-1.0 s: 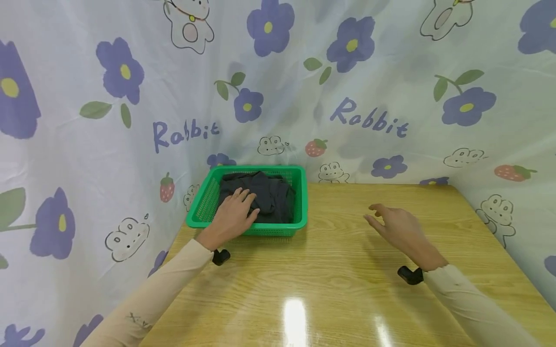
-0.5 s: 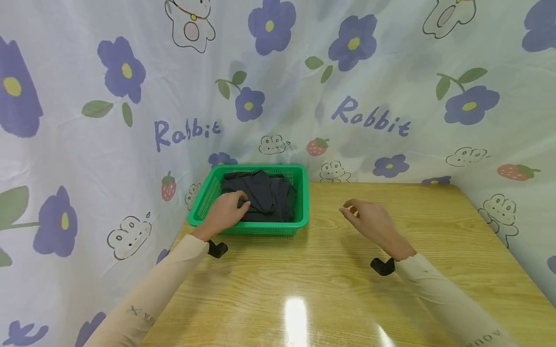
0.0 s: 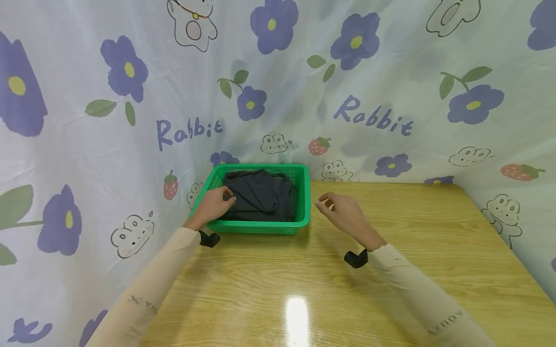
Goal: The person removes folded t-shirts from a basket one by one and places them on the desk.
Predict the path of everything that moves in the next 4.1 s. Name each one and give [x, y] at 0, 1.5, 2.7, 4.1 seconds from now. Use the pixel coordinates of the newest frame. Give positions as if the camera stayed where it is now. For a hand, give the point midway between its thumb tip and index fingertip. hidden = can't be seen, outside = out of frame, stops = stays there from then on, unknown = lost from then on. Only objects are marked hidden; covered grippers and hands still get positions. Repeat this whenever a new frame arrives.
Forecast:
left hand: [224, 198] [218, 189] [220, 188] [222, 187]
right hand: [308, 204] [262, 194] [258, 194] [264, 186]

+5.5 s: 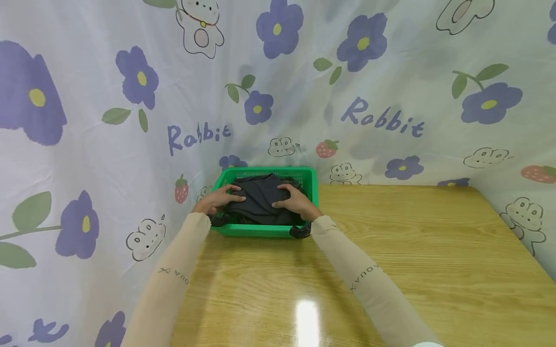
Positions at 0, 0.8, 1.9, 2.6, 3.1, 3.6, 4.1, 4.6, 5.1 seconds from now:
dark gray folded t-shirt: [261, 197] [263, 192] [283, 188] [308, 188] [324, 187] [339, 189] [355, 190] [371, 194] [385, 200]
left hand: [233, 194] [230, 186] [250, 185] [272, 186] [289, 184] [304, 185] [321, 188] [338, 192] [354, 196]
right hand: [266, 195] [270, 187] [293, 182] [320, 183] [338, 183] [354, 185] [371, 188] [388, 191] [405, 196]

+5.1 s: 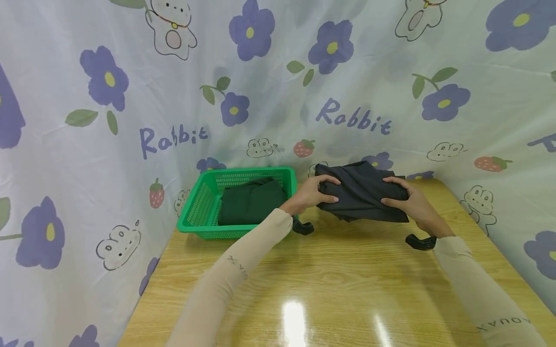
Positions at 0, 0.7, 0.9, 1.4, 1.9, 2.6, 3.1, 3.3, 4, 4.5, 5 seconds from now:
dark gray folded t-shirt: [360, 194] [374, 199] [376, 202] [381, 204] stops
left hand: [331, 192] [347, 199] [349, 201] [354, 204] [355, 204] [350, 203] [345, 207] [342, 206] [337, 192] [319, 186] [296, 183]
right hand: [377, 189] [391, 197] [392, 198] [395, 201] [394, 203] [392, 204] [395, 205] [399, 200] [380, 186] [354, 184] [330, 186]

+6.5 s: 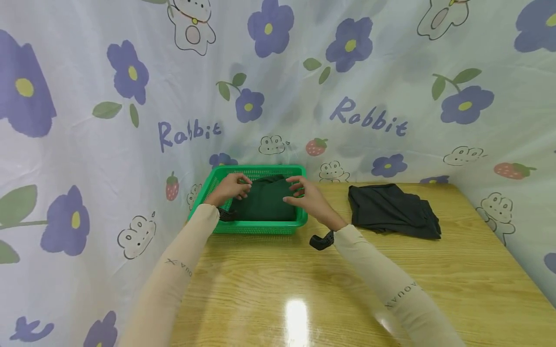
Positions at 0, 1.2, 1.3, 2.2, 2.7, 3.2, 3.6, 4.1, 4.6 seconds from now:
left hand: [241, 185] [233, 194] [233, 194] [231, 196] [230, 195] [231, 195] [230, 196] [228, 190] [231, 188]
right hand: [276, 190] [262, 193] [263, 193] [267, 195] [270, 191] [263, 195] [262, 196] [261, 193] [268, 188]

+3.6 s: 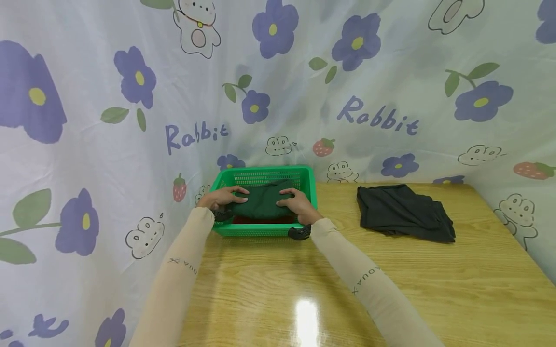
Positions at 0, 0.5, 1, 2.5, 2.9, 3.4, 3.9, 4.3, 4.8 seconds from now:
dark green folded t-shirt: [262, 200] [261, 199] [265, 193] [298, 203] [309, 207] [324, 209] [339, 216] [351, 222] [365, 231]
left hand: [238, 197] [235, 191] [237, 190] [265, 203] [275, 207] [288, 209] [302, 218] [315, 225] [331, 235]
right hand: [269, 198] [267, 195] [275, 190] [314, 202] [326, 206] [342, 209] [359, 218] [372, 225] [388, 235]

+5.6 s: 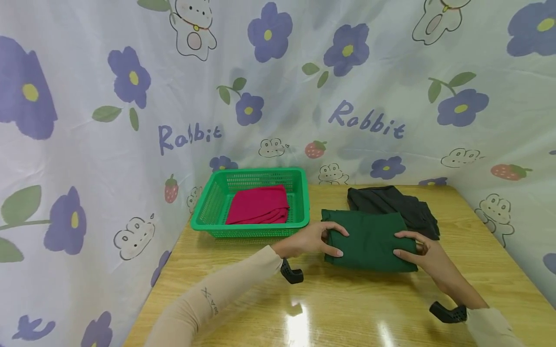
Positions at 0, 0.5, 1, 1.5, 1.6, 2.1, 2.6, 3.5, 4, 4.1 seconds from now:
dark green folded t-shirt: [369, 240] [372, 248] [372, 254] stops
left hand: [337, 247] [341, 255] [341, 260] [340, 262] [339, 262] [340, 264] [338, 264] [335, 250] [325, 226] [319, 222]
right hand: [389, 244] [392, 250] [390, 257] [392, 260] [392, 260] [392, 261] [392, 261] [380, 232] [350, 222] [345, 220]

